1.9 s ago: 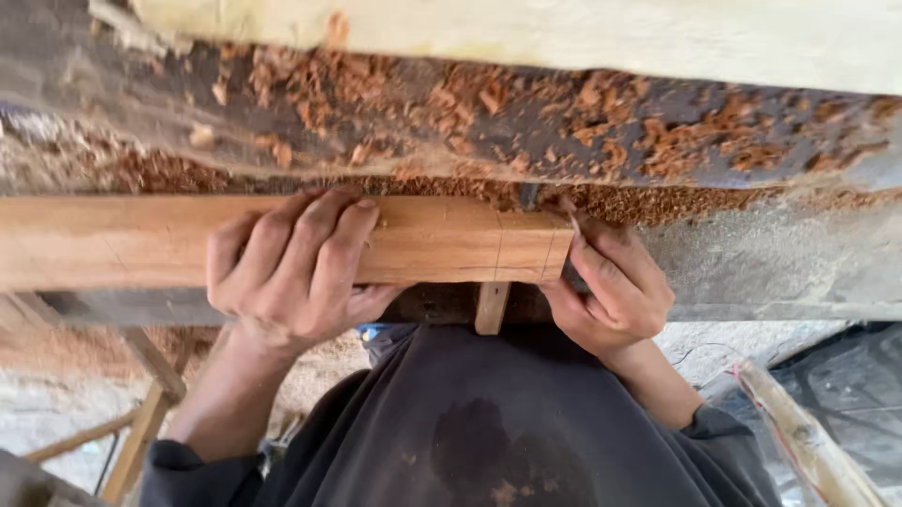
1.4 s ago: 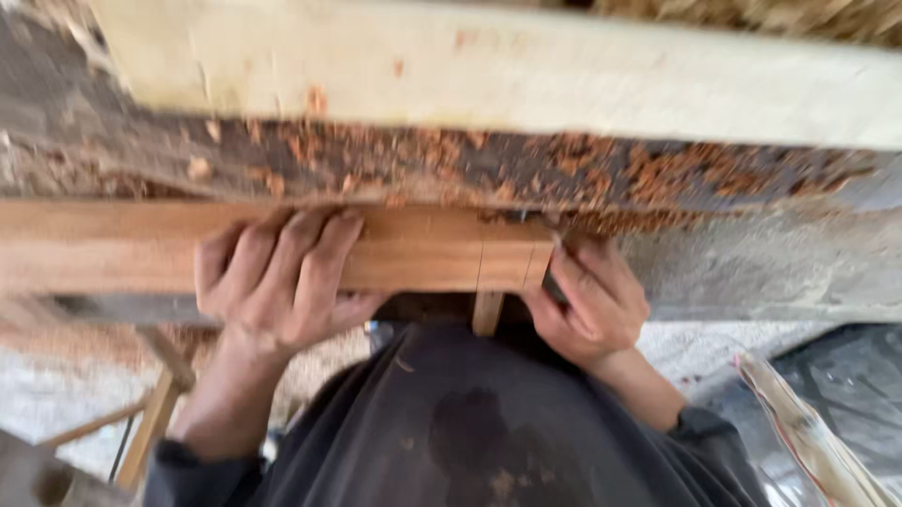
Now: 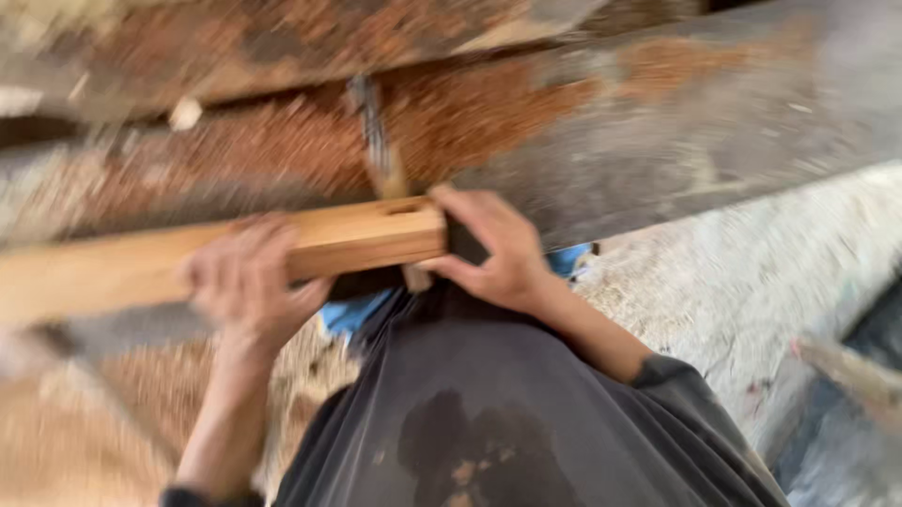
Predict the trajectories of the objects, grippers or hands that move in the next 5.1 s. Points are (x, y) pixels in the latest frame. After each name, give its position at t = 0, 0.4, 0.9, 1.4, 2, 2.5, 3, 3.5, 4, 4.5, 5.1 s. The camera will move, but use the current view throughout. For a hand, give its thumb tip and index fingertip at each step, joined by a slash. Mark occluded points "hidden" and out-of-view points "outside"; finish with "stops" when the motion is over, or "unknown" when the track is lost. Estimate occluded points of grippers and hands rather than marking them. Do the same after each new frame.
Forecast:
long wooden beam with mortise slots: (134, 272) (133, 324) (265, 279) (320, 243) (325, 223) (325, 217) (318, 203) (313, 198) (327, 218) (333, 211) (322, 197)
left hand: (321, 254)/(285, 236) (369, 287)/(327, 287) (250, 278)/(232, 260) (297, 251)/(291, 207) (285, 217)/(290, 196) (281, 211)/(288, 186) (275, 196)/(279, 171) (279, 198)/(275, 167) (284, 220)/(293, 188) (295, 207)/(299, 182) (287, 196)/(280, 175)
right hand: (429, 266)/(441, 194) (458, 278)/(457, 237) (577, 254)/(613, 194) (470, 215)/(482, 176) (477, 196)/(490, 161) (479, 184)/(489, 149) (478, 165)/(482, 130) (467, 168)/(479, 123) (477, 181)/(489, 149) (479, 175)/(493, 144) (478, 155)/(487, 118)

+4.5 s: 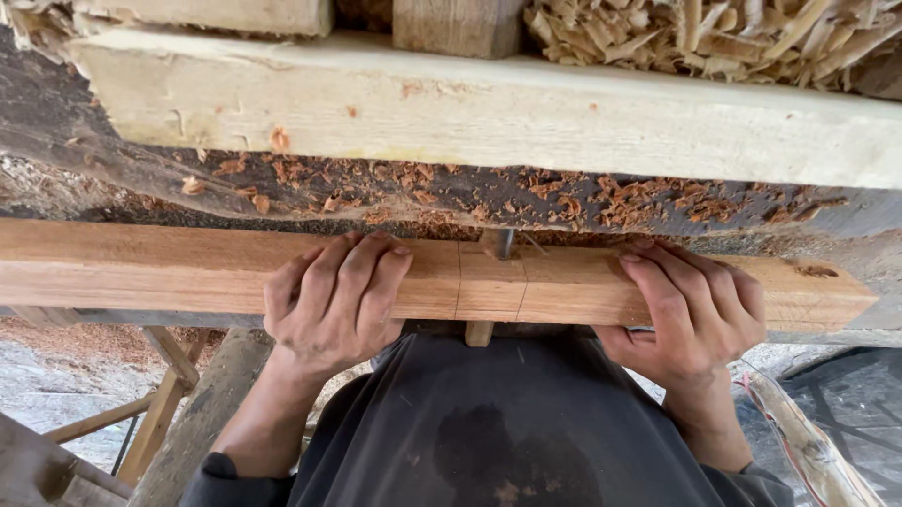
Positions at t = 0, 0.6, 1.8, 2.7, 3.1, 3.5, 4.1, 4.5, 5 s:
long wooden beam with mortise slots: (423, 279) (416, 262) (429, 273) (439, 290) (445, 284) (448, 273) (448, 291) (458, 288) (462, 284)
left hand: (382, 264)/(395, 242) (376, 251)/(375, 225) (386, 267)/(407, 237) (405, 280)/(416, 256) (404, 277)/(421, 246) (404, 268)/(422, 238) (405, 275)/(418, 247) (417, 284)/(432, 255) (426, 280)/(437, 247)
right hand: (597, 279)/(631, 256) (608, 261)/(641, 230) (626, 276)/(648, 256) (625, 294)/(649, 264) (635, 283)/(656, 265) (635, 280)/(665, 254) (628, 290)/(658, 248) (638, 286)/(668, 262) (640, 283)/(672, 255)

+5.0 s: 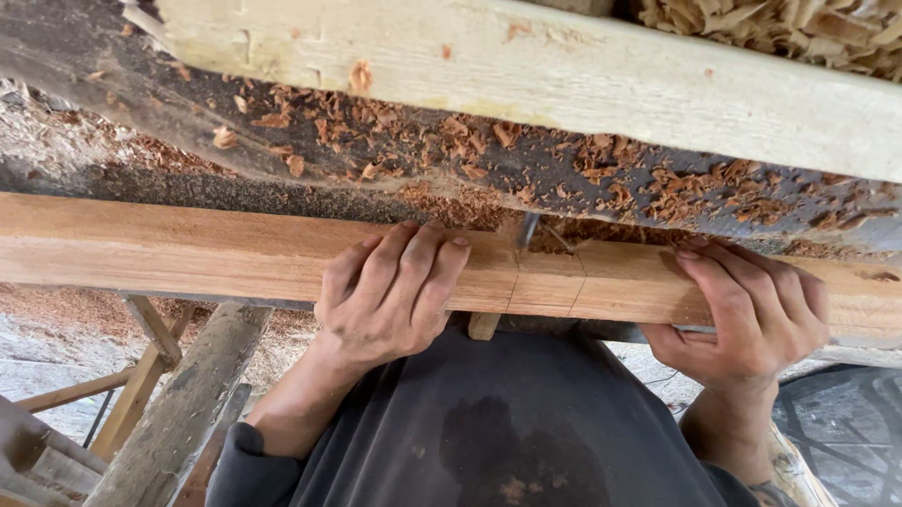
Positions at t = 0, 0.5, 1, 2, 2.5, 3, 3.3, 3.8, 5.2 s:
long wooden beam with mortise slots: (474, 272) (475, 259) (464, 266) (431, 250) (432, 248) (473, 253) (465, 256) (432, 247) (394, 298)
left hand: (440, 265)/(454, 231) (442, 250)/(454, 217) (423, 263)/(442, 232) (407, 257)/(400, 228) (395, 237)/(414, 203) (432, 243)/(454, 212) (435, 244)/(441, 211) (393, 244)/(386, 206) (404, 311)/(347, 299)
right hand: (652, 284)/(688, 258) (678, 269)/(705, 230) (636, 296)/(683, 259) (611, 284)/(655, 256) (627, 273)/(666, 249) (655, 280)/(705, 248) (662, 268)/(699, 238) (615, 268)/(656, 244) (631, 319)/(653, 309)

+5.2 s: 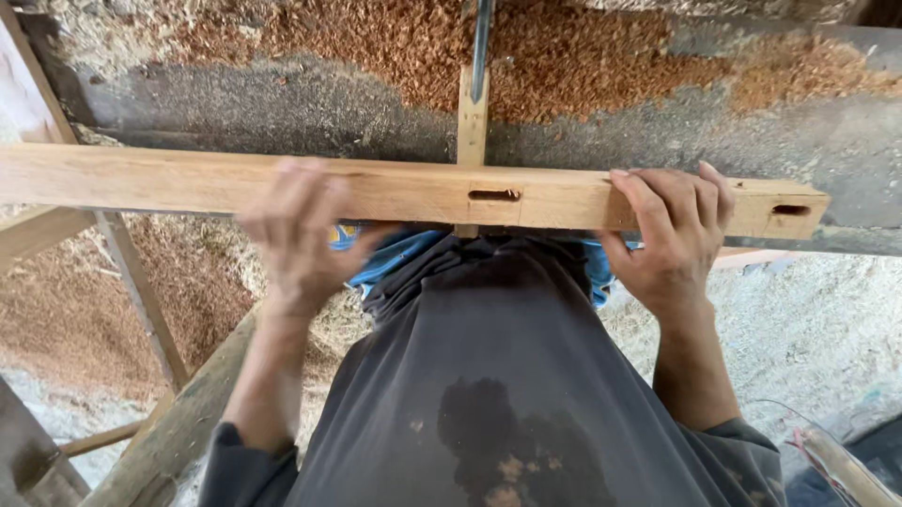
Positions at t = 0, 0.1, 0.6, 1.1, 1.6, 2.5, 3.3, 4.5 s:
long wooden beam with mortise slots: (381, 190) (400, 192) (628, 193) (729, 159) (726, 86) (753, 78) (781, 86) (761, 53)
left hand: (394, 224)/(336, 175) (330, 218)/(238, 157) (317, 168)/(272, 129) (418, 193)/(398, 137) (403, 156)/(412, 109) (405, 147)/(416, 101) (412, 156)/(414, 88) (396, 138)/(407, 93)
right hand: (608, 211)/(618, 175) (623, 216)/(642, 180) (724, 229)/(785, 175) (564, 167)/(589, 134) (603, 159)/(613, 129) (604, 149)/(620, 118) (609, 144)/(625, 100) (617, 139)/(632, 111)

